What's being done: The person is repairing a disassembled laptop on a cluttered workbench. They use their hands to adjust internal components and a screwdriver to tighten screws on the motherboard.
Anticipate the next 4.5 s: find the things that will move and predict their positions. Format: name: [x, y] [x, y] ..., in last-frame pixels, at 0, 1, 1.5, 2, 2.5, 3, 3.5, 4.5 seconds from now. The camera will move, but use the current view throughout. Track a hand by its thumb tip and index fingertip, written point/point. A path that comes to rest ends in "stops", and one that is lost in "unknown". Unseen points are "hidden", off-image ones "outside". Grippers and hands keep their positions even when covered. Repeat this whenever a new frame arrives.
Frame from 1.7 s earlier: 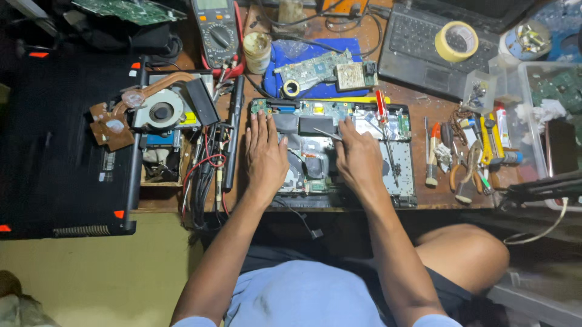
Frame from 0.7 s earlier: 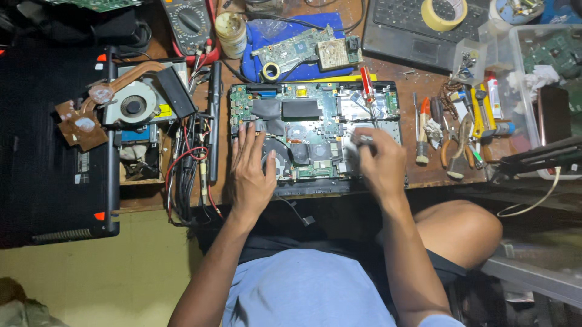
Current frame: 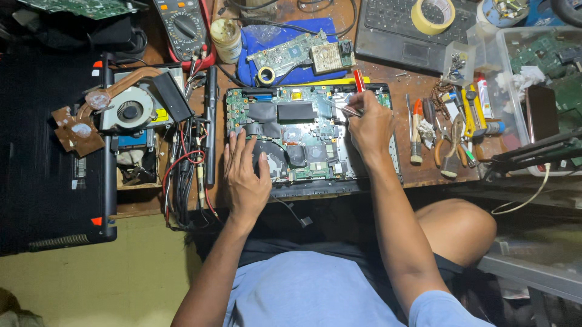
metal tweezers: [348, 109] [348, 118] [348, 127] stops
left hand: [263, 154]/[255, 139] [261, 153]/[257, 140] [266, 156]/[266, 142] [274, 155]/[278, 149] [275, 156]/[273, 165] [280, 158]/[278, 158] [274, 156]/[275, 156] [273, 153]/[273, 154]
right hand: [348, 110]/[352, 105] [358, 133]/[356, 123] [348, 148]/[342, 142] [336, 148]/[333, 146] [338, 151]/[335, 148] [341, 152]/[335, 148] [326, 174]/[324, 156] [323, 183]/[318, 181]

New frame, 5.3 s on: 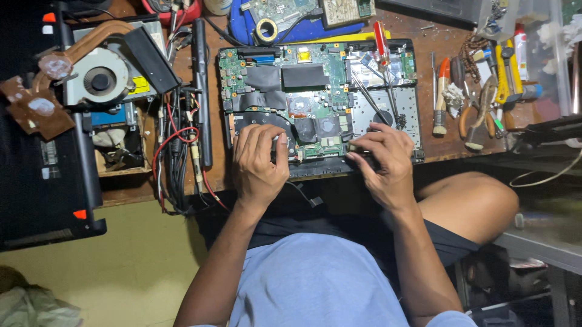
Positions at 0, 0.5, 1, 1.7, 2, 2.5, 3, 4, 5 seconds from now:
left hand: [282, 133]/[283, 133] [288, 146]/[290, 144] [269, 155]/[276, 151] [281, 163]/[281, 161] [293, 158]/[290, 157] [288, 156]/[287, 160] [284, 153]/[288, 160] [282, 152]/[287, 161] [286, 155]/[288, 160]
right hand: [349, 155]/[352, 142] [356, 133]/[368, 124] [307, 162]/[307, 150] [300, 164]/[298, 153] [301, 161]/[296, 151] [321, 152]/[316, 143] [321, 153]/[316, 143] [318, 153]/[315, 143] [306, 161]/[306, 157]

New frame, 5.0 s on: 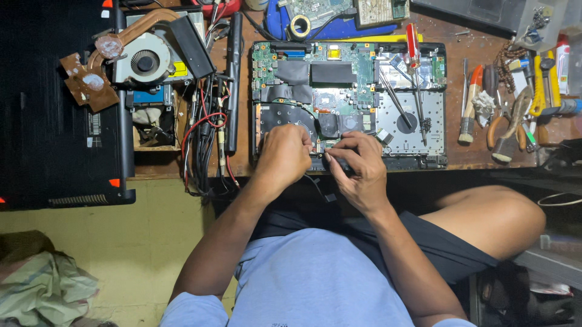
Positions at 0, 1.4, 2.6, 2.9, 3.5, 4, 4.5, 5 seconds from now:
thin black laptop cable with connector: [314, 182] [308, 177] [301, 169] [290, 167] [285, 165] [285, 162] [292, 161] [300, 158]
left hand: [307, 149]/[309, 153] [293, 167]/[295, 155] [260, 156]/[271, 145] [262, 159]/[272, 148] [276, 162]/[278, 155] [278, 164]/[282, 154] [279, 163]/[283, 156] [286, 163]/[292, 157]
right hand: [327, 155]/[327, 151] [316, 158]/[311, 154] [305, 168]/[310, 161] [296, 168]/[301, 166] [295, 163]/[293, 159] [296, 163]/[289, 160] [307, 160]/[304, 157] [312, 161]/[309, 151]

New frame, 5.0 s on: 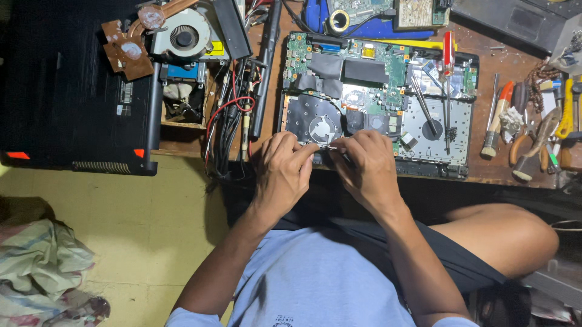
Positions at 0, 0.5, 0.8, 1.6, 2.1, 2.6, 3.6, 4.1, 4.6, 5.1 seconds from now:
thin black laptop cable with connector: [324, 151] [327, 150] [327, 149] [336, 151] [336, 153] [344, 152] [339, 148] [338, 148] [358, 150] [362, 151]
left hand: [309, 154]/[316, 149] [314, 155]/[320, 148] [313, 157]/[319, 150] [315, 160]/[324, 150] [323, 160]/[330, 146] [326, 167]/[335, 151] [326, 164]/[331, 148] [322, 164]/[331, 149] [332, 159]/[338, 148] [335, 155]/[342, 147]
right hand: [335, 155]/[333, 145] [335, 151]/[339, 148] [333, 151]/[338, 149] [345, 158]/[346, 147] [343, 162]/[345, 157] [353, 156]/[353, 151] [345, 146]/[348, 142] [347, 146]/[346, 143] [392, 144]/[389, 134] [381, 156]/[391, 144]

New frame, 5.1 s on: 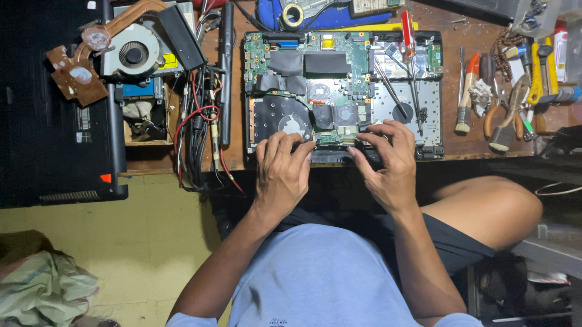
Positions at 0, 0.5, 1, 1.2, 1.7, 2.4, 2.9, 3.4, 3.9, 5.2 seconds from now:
thin black laptop cable with connector: [333, 145] [328, 144] [332, 147] [331, 149] [337, 155] [329, 143] [338, 142] [343, 140] [342, 139] [350, 139]
left hand: [306, 153]/[313, 144] [299, 151]/[304, 142] [300, 154]/[305, 146] [299, 154]/[306, 144] [300, 156]/[302, 144] [301, 150]/[310, 145] [326, 147]/[325, 140] [339, 140]/[336, 140] [336, 139]/[334, 138] [342, 139]/[337, 139]
right hand: [352, 148]/[360, 135] [349, 137]/[357, 125] [357, 143]/[360, 134] [360, 149]/[362, 142] [374, 156]/[377, 149] [343, 144]/[350, 132] [348, 145]/[357, 131] [348, 141]/[354, 135] [348, 140]/[353, 136] [359, 138]/[361, 134]

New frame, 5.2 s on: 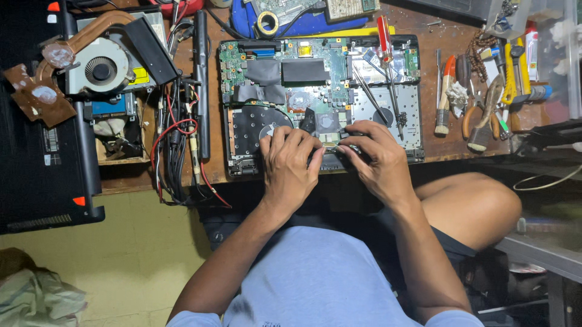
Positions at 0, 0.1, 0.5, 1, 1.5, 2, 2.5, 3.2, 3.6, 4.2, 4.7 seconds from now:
left hand: [323, 149]/[319, 150] [324, 149]/[319, 149] [323, 147]/[322, 147] [321, 146]/[318, 146] [323, 144]/[319, 147] [322, 144]/[320, 146] [326, 144]/[324, 141] [326, 162]/[317, 132] [302, 144]/[294, 121] [272, 126]/[264, 113] [252, 125]/[239, 110]
right hand: [340, 148]/[342, 144] [339, 147]/[340, 143] [338, 147]/[337, 145] [341, 147]/[337, 146] [342, 147]/[338, 145] [341, 146]/[337, 145] [345, 144]/[342, 141] [339, 154]/[343, 135] [349, 149]/[351, 135] [360, 146]/[361, 133] [357, 142]/[357, 134]

